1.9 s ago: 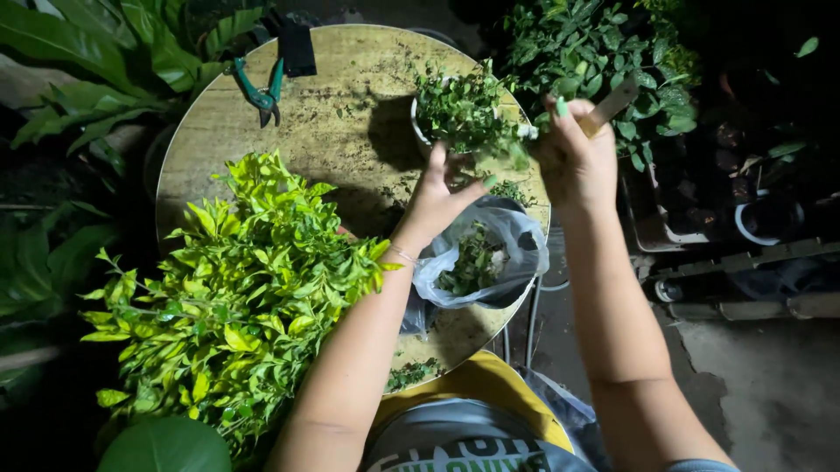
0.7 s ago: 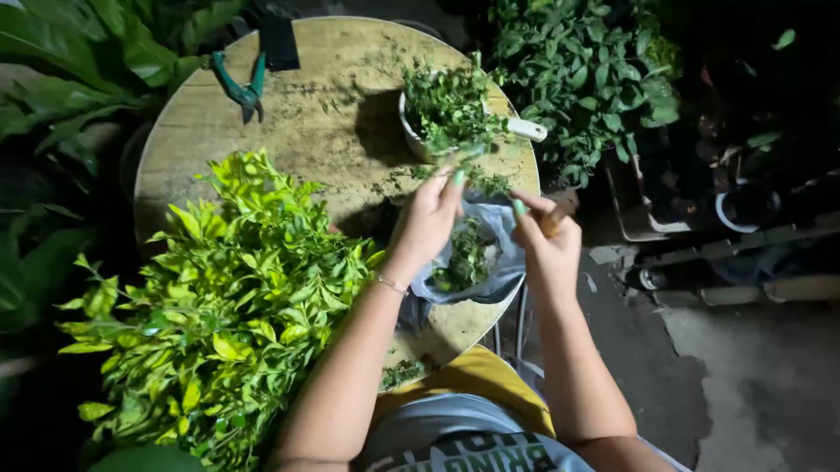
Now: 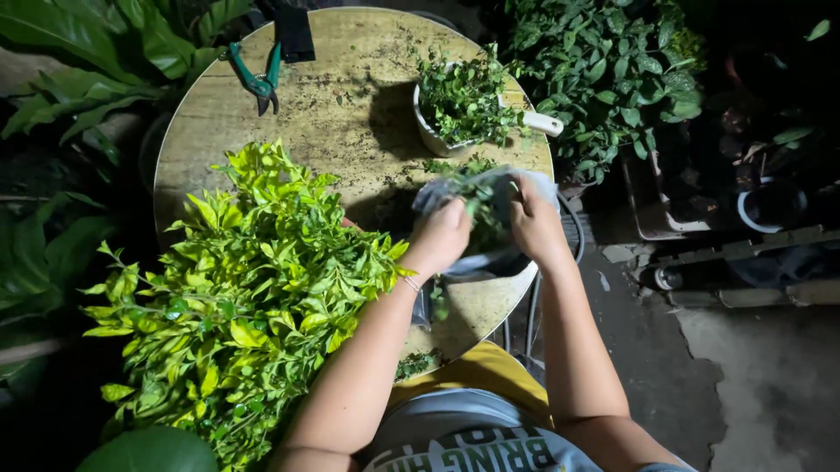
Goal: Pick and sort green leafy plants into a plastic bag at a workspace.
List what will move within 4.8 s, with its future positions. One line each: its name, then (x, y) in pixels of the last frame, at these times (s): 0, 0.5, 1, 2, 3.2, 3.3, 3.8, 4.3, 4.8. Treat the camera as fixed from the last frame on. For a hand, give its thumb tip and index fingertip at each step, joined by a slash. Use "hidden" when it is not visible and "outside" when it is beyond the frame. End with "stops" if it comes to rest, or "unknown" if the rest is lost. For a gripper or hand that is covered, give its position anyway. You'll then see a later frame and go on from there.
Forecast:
small metal blade knife: hidden hidden hidden (529, 196) (530, 188) (534, 187) (535, 188) (515, 179) (513, 163)
translucent plastic bag of leaves: (483, 223) (479, 229) (480, 231) (488, 200) stops
small bunch of green leafy sprigs: (470, 194) (457, 193) (451, 195) (485, 192) (478, 192) (481, 192) (480, 189) (466, 179) (465, 179)
left hand: (472, 213)/(465, 218) (448, 206)/(443, 206) (433, 198)/(433, 203) (476, 200)/(467, 185) (488, 211)/(489, 170) (483, 203)/(484, 177) (473, 200)/(470, 187) (469, 194)/(464, 194) (467, 191)/(460, 194)
right hand: (512, 202)/(508, 177) (505, 215)/(502, 181) (529, 216)/(532, 205) (506, 197)/(502, 187) (498, 194)/(501, 197) (498, 195)/(502, 199) (503, 187)/(503, 187) (481, 181)/(485, 190) (485, 167)/(490, 178)

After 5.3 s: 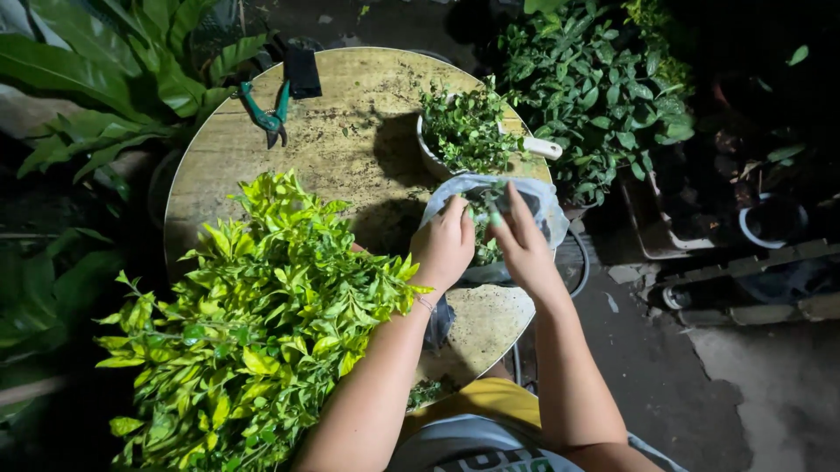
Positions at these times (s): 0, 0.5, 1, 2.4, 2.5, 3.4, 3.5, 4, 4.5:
small metal blade knife: (493, 214) (488, 215) (489, 217) (484, 220) (482, 219) (467, 222) (466, 222) (507, 221) (481, 225)
left hand: (469, 213)/(466, 208) (472, 216)/(472, 209) (470, 215)/(469, 204) (467, 219)/(462, 224) (470, 218)/(468, 224) (467, 226)/(461, 236) (470, 228)/(462, 237) (478, 236)/(466, 230) (471, 228)/(461, 209)
right hand: (499, 219)/(510, 183) (485, 233)/(506, 186) (489, 234)/(491, 215) (489, 231)/(495, 195) (482, 236)/(491, 196) (472, 234)/(489, 203) (473, 236)/(489, 204) (511, 228)/(522, 204) (485, 240)/(494, 195)

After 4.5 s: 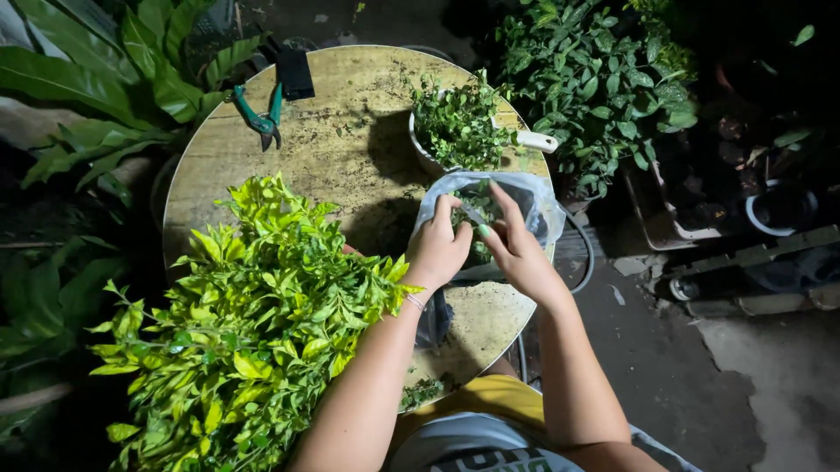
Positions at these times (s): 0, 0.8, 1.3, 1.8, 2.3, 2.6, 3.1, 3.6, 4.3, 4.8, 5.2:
small metal blade knife: (475, 219) (471, 224) (472, 214) (485, 203) (478, 215) (485, 212) (484, 207) (495, 207) (490, 209) (508, 209) (491, 211)
left hand: (466, 223)/(457, 204) (460, 217)/(456, 215) (461, 216)/(457, 217) (463, 218)/(459, 219) (466, 222)/(462, 222) (468, 223)/(463, 223) (466, 222)/(462, 217) (462, 213)/(459, 211) (465, 226)/(465, 214) (464, 226)/(463, 212) (475, 216)/(465, 207)
right hand: (480, 234)/(488, 188) (477, 239)/(487, 190) (484, 232)/(480, 193) (500, 231)/(491, 188) (483, 230)/(494, 188) (490, 226)/(489, 193) (491, 223)/(490, 190) (502, 220)/(511, 183) (493, 225)/(499, 185) (514, 215)/(506, 188) (497, 227)/(504, 183)

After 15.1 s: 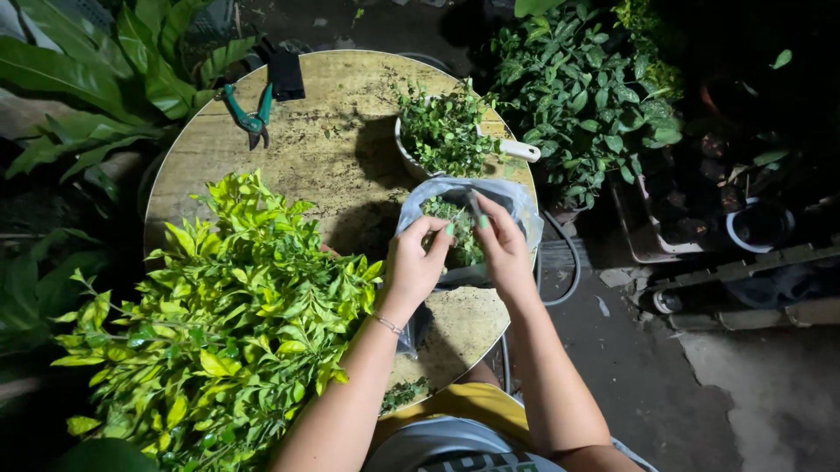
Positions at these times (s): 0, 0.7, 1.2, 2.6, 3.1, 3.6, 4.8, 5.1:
small metal blade knife: (475, 208) (469, 211) (471, 213) (463, 213) (460, 221) (466, 221) (473, 226) (473, 213)
left hand: (449, 230)/(449, 226) (451, 230)/(454, 229) (446, 227)/(449, 225) (447, 223)/(445, 218) (447, 222)/(446, 219) (452, 225)/(450, 226) (463, 234)/(467, 228) (458, 230)/(464, 229)
right hand: (476, 224)/(476, 196) (474, 224)/(474, 199) (475, 225)/(477, 189) (470, 230)/(473, 189) (470, 237)/(476, 191) (473, 235)/(479, 191) (475, 241)/(490, 196) (475, 228)/(482, 195)

